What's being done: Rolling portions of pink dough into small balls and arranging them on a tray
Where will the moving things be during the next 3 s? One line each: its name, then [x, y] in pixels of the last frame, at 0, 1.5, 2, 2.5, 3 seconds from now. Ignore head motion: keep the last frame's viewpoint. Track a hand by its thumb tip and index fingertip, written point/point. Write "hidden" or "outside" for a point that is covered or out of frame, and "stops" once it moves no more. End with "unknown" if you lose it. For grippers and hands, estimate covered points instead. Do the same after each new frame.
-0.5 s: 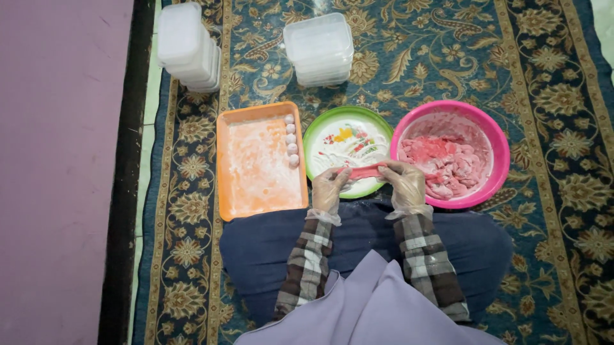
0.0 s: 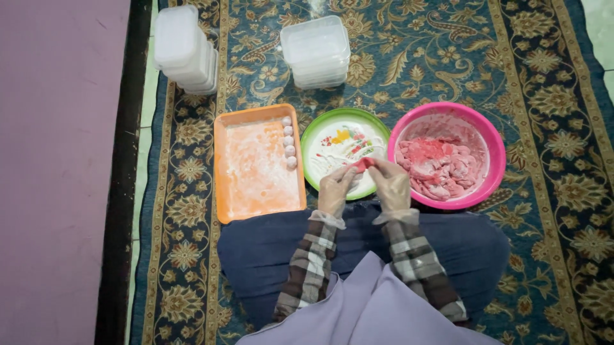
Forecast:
small piece of pink dough: [363, 164] [354, 173] [363, 173] [362, 164] [351, 172]
left hand: [364, 168]/[359, 165] [356, 174]/[353, 170] [348, 175]/[347, 171] [360, 171]/[355, 166] [352, 173]/[349, 171]
right hand: [369, 168]/[371, 158] [363, 173]/[368, 162] [376, 171]/[382, 161] [377, 175]/[372, 163] [353, 185]/[363, 154]

